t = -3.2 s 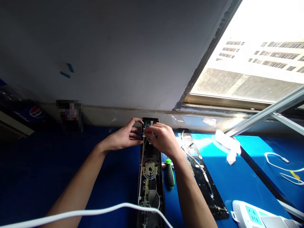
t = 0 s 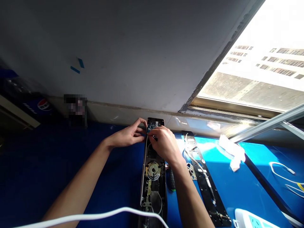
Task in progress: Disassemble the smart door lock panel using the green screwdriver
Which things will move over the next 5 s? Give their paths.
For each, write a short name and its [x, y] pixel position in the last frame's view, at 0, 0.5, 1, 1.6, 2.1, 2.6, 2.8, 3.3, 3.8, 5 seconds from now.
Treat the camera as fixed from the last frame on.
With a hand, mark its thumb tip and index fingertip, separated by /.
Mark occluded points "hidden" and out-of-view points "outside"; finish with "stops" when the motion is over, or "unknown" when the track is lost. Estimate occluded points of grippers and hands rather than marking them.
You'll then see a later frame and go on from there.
thin white wires with connector: [149, 139] [148, 139] [147, 140] [151, 138] [151, 142] [155, 147] [155, 147] [155, 147] [155, 142] [158, 139]
left hand: [146, 140]/[146, 128] [147, 142]/[147, 129] [146, 143]/[146, 129] [150, 139]/[146, 130] [148, 149]/[143, 133] [149, 190]/[147, 161] [149, 190]/[147, 161] [147, 176]/[144, 154] [158, 147]/[159, 140] [157, 130]/[160, 126]
right hand: [151, 137]/[147, 138] [152, 138]/[148, 139] [151, 138]/[147, 137] [153, 142]/[151, 135] [154, 156]/[152, 155] [161, 219]/[160, 220] [166, 213]/[167, 227] [162, 208]/[161, 214] [167, 151]/[165, 152] [168, 145]/[165, 144]

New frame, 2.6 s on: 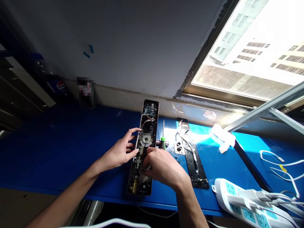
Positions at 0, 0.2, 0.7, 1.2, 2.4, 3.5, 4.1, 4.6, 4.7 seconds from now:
left hand: [140, 150]/[141, 130] [140, 149]/[140, 130] [139, 139]/[138, 125] [151, 120]/[152, 115] [152, 109]/[155, 106] stops
right hand: [147, 171]/[147, 171] [152, 167]/[151, 176] [148, 161]/[148, 165] [158, 125]/[156, 126] [159, 120]/[156, 119] [159, 121]/[158, 118] [158, 116]/[158, 114] [157, 118]/[157, 115] [157, 122]/[157, 118]

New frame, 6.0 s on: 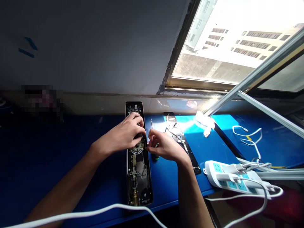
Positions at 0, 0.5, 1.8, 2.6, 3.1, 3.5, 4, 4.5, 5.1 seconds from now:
thin white wires with connector: hidden [135, 124] [136, 132] [134, 122] [133, 119] [131, 119] [132, 120] [128, 118] [129, 118]
left hand: [142, 136]/[145, 140] [142, 153]/[149, 157] [134, 136]/[137, 139] [129, 125]/[135, 125] [130, 120]/[134, 118] [126, 119]/[130, 118] [131, 127]/[131, 130] [128, 121]/[124, 125] [127, 121]/[123, 120]
right hand: [150, 149]/[151, 143] [153, 172]/[155, 167] [149, 143]/[151, 143] [142, 126]/[140, 123] [140, 122]/[138, 123] [135, 121]/[134, 121] [137, 115]/[136, 118] [138, 116]/[131, 116] [137, 116]/[129, 116]

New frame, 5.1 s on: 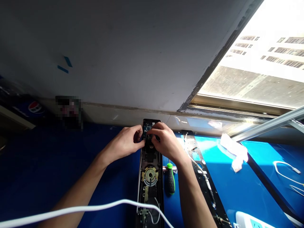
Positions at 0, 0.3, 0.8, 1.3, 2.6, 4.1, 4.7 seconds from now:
left hand: [144, 141]/[139, 140] [144, 141]/[140, 140] [144, 141]/[140, 141] [144, 140]/[140, 140] [145, 140]/[140, 135] [150, 150]/[145, 139] [150, 151]/[144, 140]
right hand: [155, 136]/[146, 135] [154, 138]/[146, 138] [154, 138]/[146, 139] [152, 138]/[145, 138] [148, 134]/[145, 134] [160, 141]/[153, 140] [155, 141]/[154, 143]

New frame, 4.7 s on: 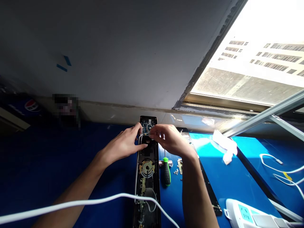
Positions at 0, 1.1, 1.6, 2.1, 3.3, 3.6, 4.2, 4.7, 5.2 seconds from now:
green and black screwdriver: [166, 167] [166, 167] [166, 167] [166, 167] [166, 167] [166, 167] [166, 167] [166, 166] [185, 152]
left hand: [147, 145]/[141, 135] [147, 145]/[141, 135] [147, 145]/[141, 135] [147, 145]/[141, 135] [148, 146]/[149, 143] [147, 146]/[149, 143] [148, 147]/[145, 141] [155, 154]/[160, 154] [171, 156]/[176, 156]
right hand: [151, 136]/[151, 138] [151, 138]/[146, 141] [152, 137]/[147, 141] [151, 139]/[145, 143] [152, 145]/[149, 142] [151, 145]/[148, 142] [163, 147]/[162, 146] [164, 170]/[170, 168] [188, 154]/[193, 153]

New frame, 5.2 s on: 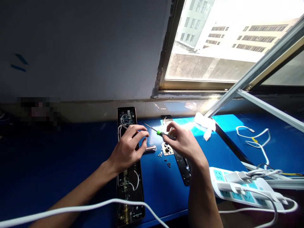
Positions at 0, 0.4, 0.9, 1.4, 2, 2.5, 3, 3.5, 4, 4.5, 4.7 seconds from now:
green and black screwdriver: [164, 136] [181, 127] [170, 131] [158, 106] [152, 109] [155, 130] [155, 133] [158, 135] [156, 135] [141, 128] [134, 112]
small screw: hidden hidden [164, 150] [147, 132] [132, 135] [135, 152] [125, 149] [125, 150] [124, 151] [120, 148] [120, 138]
left hand: [145, 139]/[150, 138] [158, 146]/[160, 147] [156, 143]/[157, 143] [137, 130]/[144, 124] [136, 139]/[138, 138] [136, 154]/[135, 155] [124, 150]/[127, 147] [124, 152]/[125, 144] [123, 152]/[128, 143] [123, 149]/[127, 136] [125, 139]/[128, 126]
right hand: [163, 135]/[167, 133] [178, 124]/[181, 116] [166, 127]/[165, 121] [154, 100]/[154, 90] [150, 99]/[156, 89] [156, 118]/[162, 115] [159, 122]/[167, 122] [164, 123]/[170, 123] [161, 123]/[168, 124] [135, 119]/[144, 111] [131, 111]/[134, 86]

